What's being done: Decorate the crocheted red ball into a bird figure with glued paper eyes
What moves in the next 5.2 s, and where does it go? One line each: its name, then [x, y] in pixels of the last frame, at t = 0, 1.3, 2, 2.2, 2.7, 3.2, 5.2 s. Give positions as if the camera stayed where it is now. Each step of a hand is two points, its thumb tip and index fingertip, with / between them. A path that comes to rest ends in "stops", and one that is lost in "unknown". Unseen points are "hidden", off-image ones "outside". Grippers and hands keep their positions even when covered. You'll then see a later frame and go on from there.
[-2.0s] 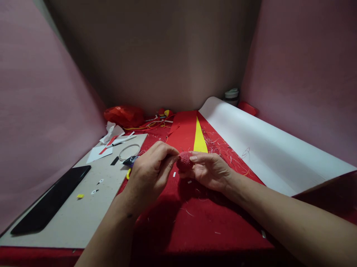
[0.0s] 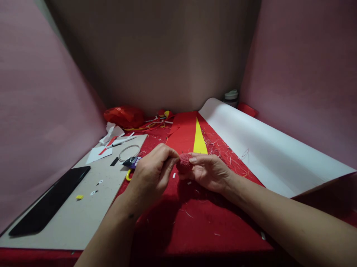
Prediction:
red crocheted ball: [185, 164] [185, 163] [185, 162] [185, 161] [186, 160] [187, 159] [194, 147]
left hand: [174, 158]/[178, 164] [176, 159]/[178, 158] [162, 147]/[162, 157] [155, 142]/[153, 151] [163, 144]/[160, 163] [170, 148]/[172, 150] [182, 174]/[186, 172]
right hand: [190, 164]/[186, 160] [190, 163]/[185, 159] [191, 162]/[185, 157] [192, 161]/[185, 155] [195, 157]/[187, 152] [196, 157]/[187, 154] [200, 146]/[195, 141]

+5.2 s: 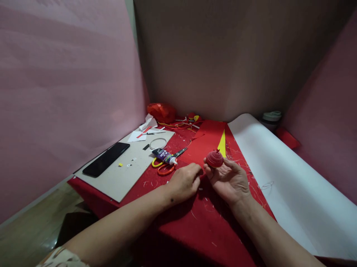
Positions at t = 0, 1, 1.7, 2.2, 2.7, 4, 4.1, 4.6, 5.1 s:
dark glue tube with white nozzle: [164, 156] [170, 158] [191, 137] [200, 140] [202, 139] [204, 143] [203, 143] [204, 144] [211, 145]
left hand: [197, 178]/[200, 178] [166, 144]/[161, 147] [180, 133]/[179, 133] [194, 137]/[191, 138] [199, 140]/[195, 143] [198, 144]/[197, 149] [197, 143]/[196, 148] [197, 143]/[196, 148] [201, 144]/[199, 150]

